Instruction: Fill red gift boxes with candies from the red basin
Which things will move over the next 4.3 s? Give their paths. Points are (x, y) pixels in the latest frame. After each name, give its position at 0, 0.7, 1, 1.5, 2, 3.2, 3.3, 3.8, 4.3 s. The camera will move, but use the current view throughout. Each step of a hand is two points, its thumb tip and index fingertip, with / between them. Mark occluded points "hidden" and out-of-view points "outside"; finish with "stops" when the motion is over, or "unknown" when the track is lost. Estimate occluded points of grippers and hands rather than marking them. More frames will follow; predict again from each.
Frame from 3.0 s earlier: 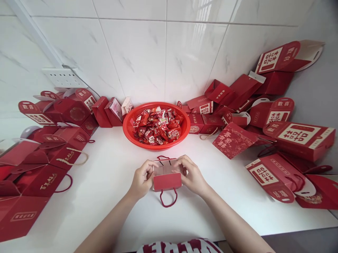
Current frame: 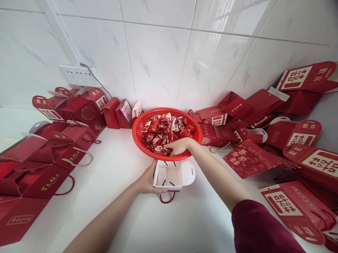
dark red candy packet with white emblem: hidden hidden (174, 144) (179, 139) (177, 137) (163, 179) stops
left hand: (166, 193)/(166, 157) (167, 193)/(165, 155) (166, 193)/(165, 156) (167, 193)/(166, 157) (167, 193)/(167, 157) (168, 194)/(165, 163) stops
right hand: (170, 157)/(165, 148) (169, 154)/(169, 152) (171, 147)/(166, 145) (177, 141)/(174, 129) (176, 139)/(176, 130) (185, 186)/(182, 161) (185, 187)/(182, 160) (183, 193)/(184, 161) (178, 191)/(184, 161)

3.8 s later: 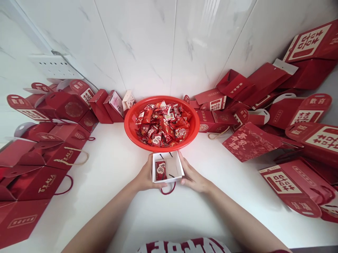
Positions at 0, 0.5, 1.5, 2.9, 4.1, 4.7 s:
left hand: (166, 186)/(161, 156) (166, 186)/(162, 156) (163, 186)/(159, 152) (164, 188)/(160, 153) (164, 187)/(158, 150) (165, 187)/(161, 154)
right hand: (179, 183)/(179, 151) (175, 182)/(179, 151) (148, 139)/(144, 144) (157, 142)/(156, 141) (150, 145)/(152, 145) (150, 140)/(149, 138)

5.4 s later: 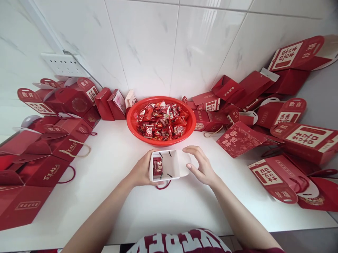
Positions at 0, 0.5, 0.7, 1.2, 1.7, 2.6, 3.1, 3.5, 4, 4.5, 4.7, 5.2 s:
red candy packet with white emblem: (179, 130) (179, 130) (179, 130) (179, 130) (179, 130) (177, 129) (181, 124) (180, 118) (179, 120) (179, 120) (179, 120) hidden
left hand: (163, 184)/(160, 152) (165, 187)/(162, 151) (166, 188)/(163, 153) (164, 184)/(163, 152) (163, 184)/(162, 151) (159, 182)/(154, 149) (160, 182)/(153, 149) (162, 184)/(156, 149) (162, 181)/(158, 151) stops
right hand: (187, 166)/(183, 152) (183, 167)/(175, 160) (162, 172)/(162, 170) (169, 142)/(158, 140) (195, 124)/(190, 121) (181, 124)/(182, 124) (186, 120)/(186, 121) (187, 114)/(188, 115) (187, 111)/(185, 106) (168, 138)/(169, 139) (163, 140)/(167, 144) (169, 135)/(162, 132)

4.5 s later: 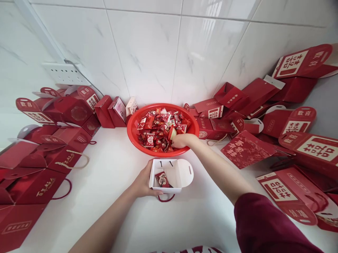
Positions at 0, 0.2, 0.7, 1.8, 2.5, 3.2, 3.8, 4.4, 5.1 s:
red gift box with cord handles: (166, 176) (166, 176) (166, 177) (169, 178) (168, 177) (168, 177) (167, 178) (167, 177) (168, 184)
small red wrapped candy: hidden hidden (169, 139) (174, 184) stops
orange-red candy packet: hidden hidden hidden hidden hidden hidden (158, 143) (176, 161) (165, 173)
right hand: (170, 147)/(172, 148) (165, 150)/(169, 153) (172, 145)/(165, 141) (187, 170)/(182, 170) (160, 142)/(154, 145) (163, 151)/(158, 147) (159, 144)/(159, 146) (173, 154)/(165, 151) (187, 220)/(187, 173)

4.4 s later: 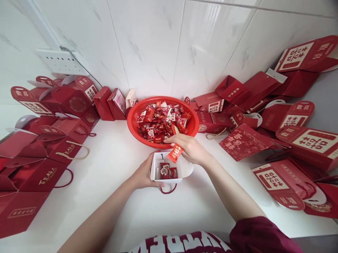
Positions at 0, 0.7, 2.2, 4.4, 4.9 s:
red gift box with cord handles: (167, 167) (169, 174) (173, 181) hidden (30, 117)
orange-red candy packet: (175, 153) (165, 164) hidden hidden hidden
left hand: (165, 188)/(163, 154) (158, 203)/(152, 161) (158, 169)/(161, 158) unknown
right hand: (173, 145)/(165, 143) (185, 206)/(186, 163) (189, 220)/(182, 172) (177, 172)/(175, 160) (177, 175)/(175, 163)

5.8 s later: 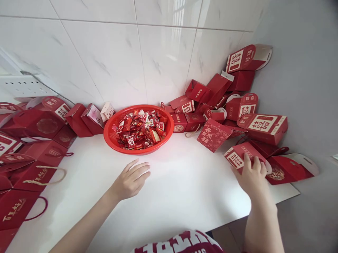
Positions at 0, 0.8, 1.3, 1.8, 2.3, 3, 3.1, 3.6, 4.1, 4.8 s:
red gift box with cord handles: (244, 158) (181, 150) (175, 161) (168, 169) (141, 180) (135, 181) (134, 180) (148, 181) (152, 176) (152, 179)
left hand: (142, 177)/(153, 177) (144, 175)/(152, 173) (144, 180)/(152, 173) (156, 185)/(162, 177) (135, 181)/(145, 173) (135, 188)/(138, 167) (138, 194)/(140, 165) (146, 190)/(151, 172) (131, 173)/(133, 185) (137, 179)/(139, 165)
right hand: (232, 163)/(246, 154) (185, 160)/(187, 140) (181, 166)/(178, 156) (177, 185)/(173, 149) (160, 174)/(152, 174) (151, 185)/(138, 182) (147, 188)/(137, 182) (150, 176)/(152, 176) (163, 183)/(165, 185) (169, 181)/(159, 182)

